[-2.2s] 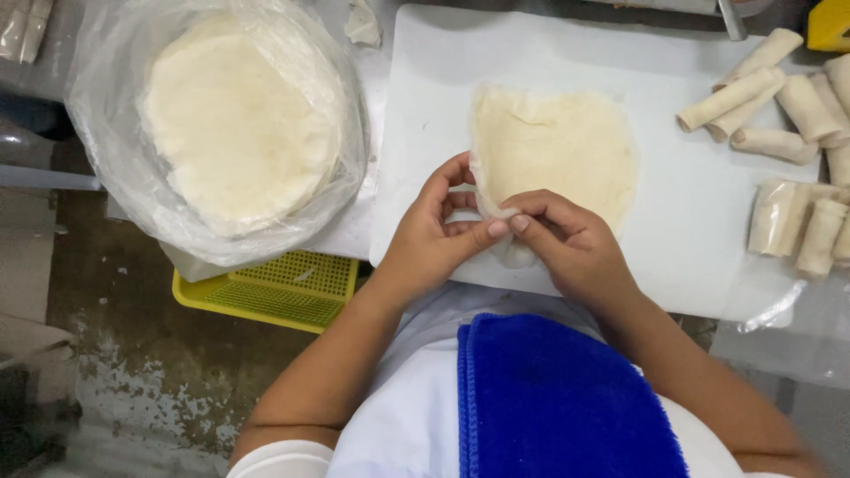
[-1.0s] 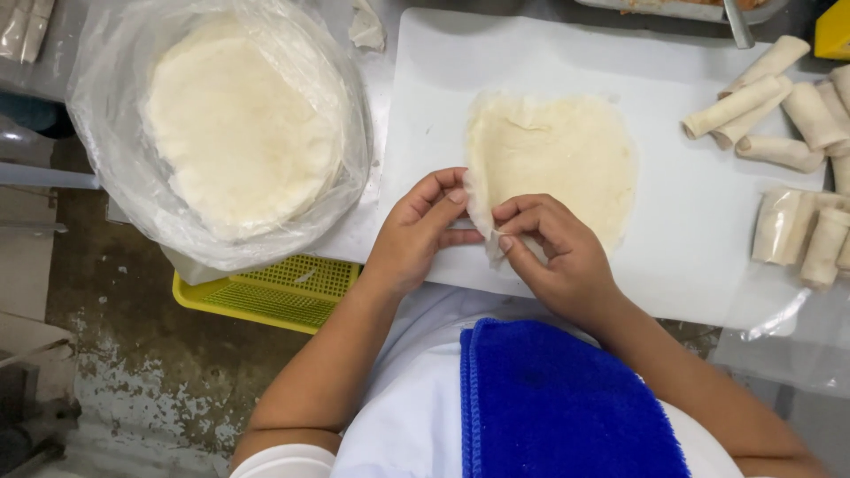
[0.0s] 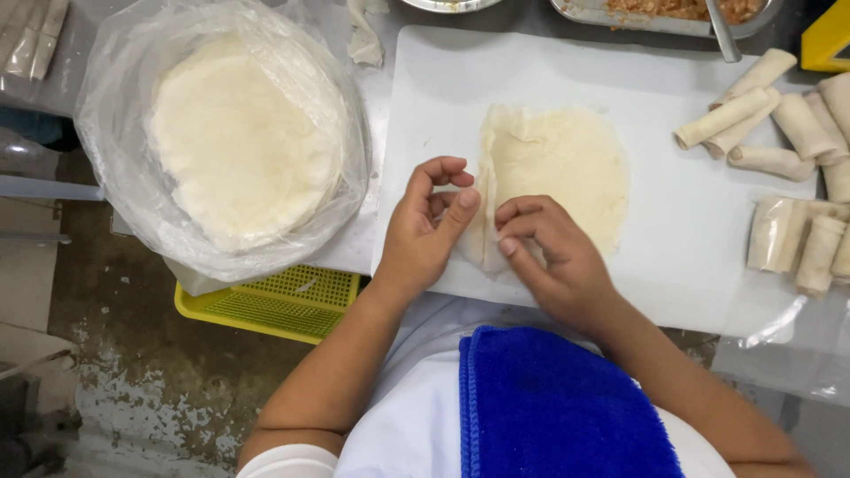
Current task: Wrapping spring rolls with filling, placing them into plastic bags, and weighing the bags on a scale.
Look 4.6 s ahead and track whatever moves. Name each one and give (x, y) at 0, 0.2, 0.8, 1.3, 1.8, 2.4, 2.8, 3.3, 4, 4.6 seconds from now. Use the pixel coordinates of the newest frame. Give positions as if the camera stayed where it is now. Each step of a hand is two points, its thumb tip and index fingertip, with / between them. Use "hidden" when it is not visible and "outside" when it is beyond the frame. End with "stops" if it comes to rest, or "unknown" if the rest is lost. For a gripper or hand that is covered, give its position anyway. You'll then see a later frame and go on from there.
thin stack of round wrappers: (551, 178) (542, 184) (528, 182) (515, 168) (508, 180) (510, 171) (499, 201) (487, 222) (458, 169) (243, 139)
single spring roll wrapper: hidden hidden hidden hidden (504, 207) (503, 191) (500, 201) (490, 201) (629, 115) (700, 122)
left hand: (475, 202)/(463, 171) (451, 196)/(451, 183) (453, 204)/(462, 183) (470, 246)/(463, 203) (448, 255)/(441, 206) (463, 224)/(455, 175) (449, 233)/(456, 172) (466, 182)/(449, 142) (385, 156)/(381, 136) (151, 153)/(72, 117)
right hand: (505, 240)/(499, 234) (481, 255)/(467, 243) (491, 255)/(489, 230) (481, 258)/(488, 227) (534, 214)/(537, 216) (503, 202)/(503, 178) (506, 187)/(504, 161) (500, 163)/(487, 158) (711, 52)/(660, 47) (726, 84)/(694, 107)

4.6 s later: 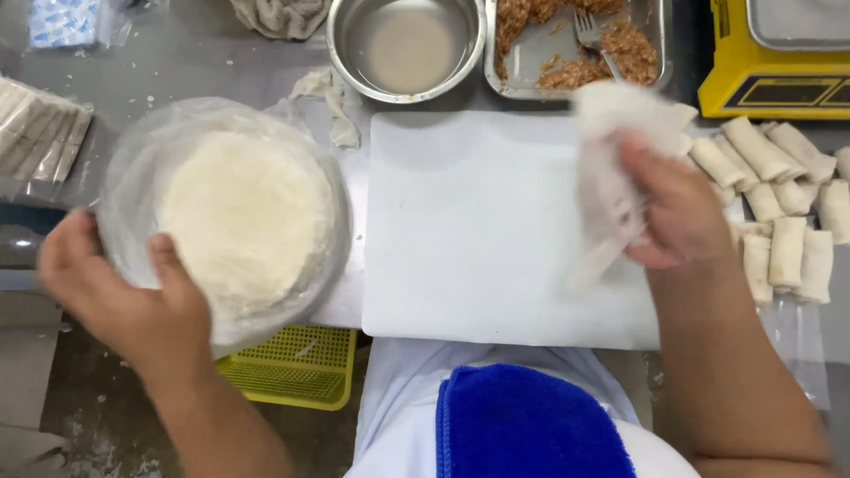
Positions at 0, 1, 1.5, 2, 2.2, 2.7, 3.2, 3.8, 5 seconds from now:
single spring roll wrapper: (615, 173) (531, 241) (519, 226) (519, 226) (519, 226) (519, 226) (519, 226) (519, 226) (513, 214)
metal fork: (600, 50) (600, 50) (622, 40) (632, 12) (611, 29) (566, 244) (576, 259) (554, 252) (640, 47)
portion of orange filling: hidden hidden hidden hidden (556, 13) (513, 263) (516, 269) (518, 270) hidden
left hand: (174, 236)/(113, 213) (542, 235)/(543, 199) (593, 300)/(589, 228) (595, 343)/(601, 266) (594, 345)/(603, 268) (503, 314)/(522, 302) (493, 302)/(509, 309) (488, 294)/(500, 307) (490, 260)/(492, 249)
right hand: (631, 142)/(610, 161) (547, 236)/(549, 199) (651, 91)/(645, 65) (648, 60)/(639, 56) (640, 58)/(625, 61) (645, 263)/(626, 247) (640, 277)/(620, 260) (628, 266)/(603, 253) (548, 258)/(541, 245)

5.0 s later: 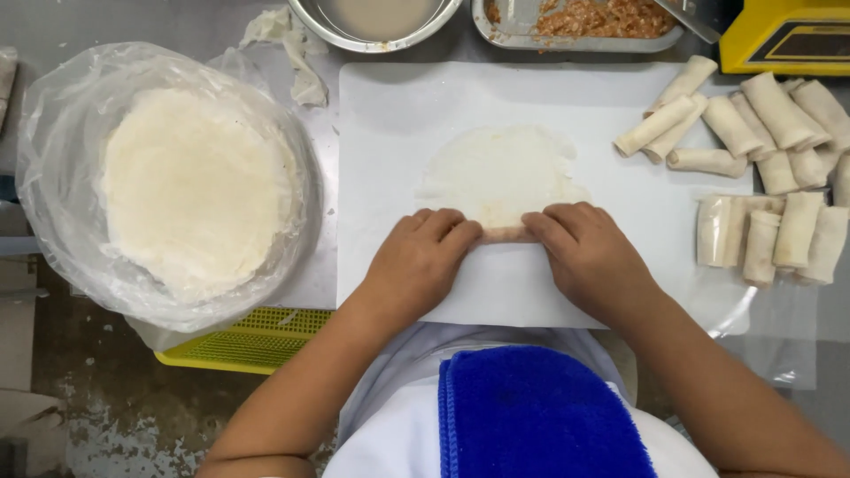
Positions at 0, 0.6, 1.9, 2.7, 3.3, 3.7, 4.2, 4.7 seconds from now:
single spring roll wrapper: (501, 190) (492, 184) (504, 178) (504, 175) (497, 196) (493, 204) (491, 236) (486, 245)
left hand: (474, 243)/(477, 229) (461, 228)/(441, 204) (488, 220)/(509, 209) (498, 204)/(495, 196) (492, 223)/(490, 207) (473, 237)/(488, 222) (467, 259)/(485, 249) (465, 276)/(485, 263)
right hand: (539, 238)/(531, 224) (518, 199)/(526, 183) (520, 230)/(517, 219) (530, 196)/(530, 190) (523, 171)/(520, 138) (502, 103)/(473, 61) (521, 8)/outside (522, 211)/(447, 204)

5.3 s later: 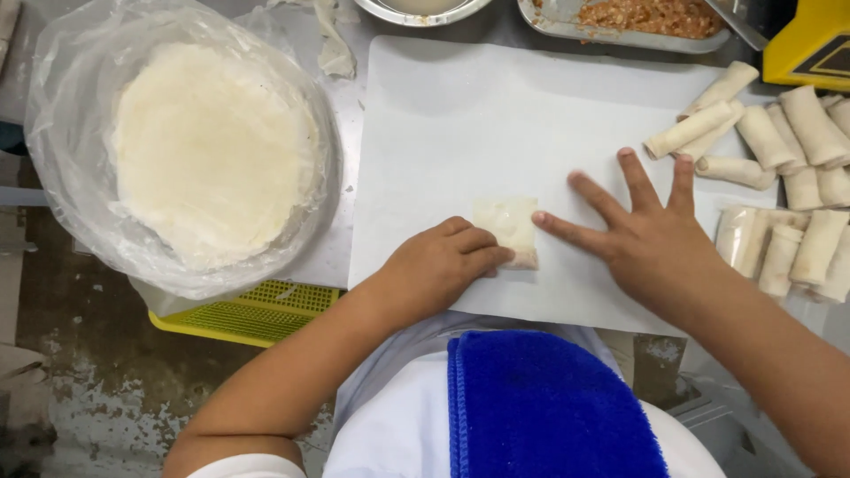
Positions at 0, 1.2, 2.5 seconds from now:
single spring roll wrapper: (507, 232) (518, 222) (514, 215)
left hand: (485, 268)/(509, 251) (493, 250)/(494, 229) (499, 212)/(499, 199)
right hand: (621, 243)/(536, 214) (540, 240)/(542, 206) (526, 198)/(529, 203)

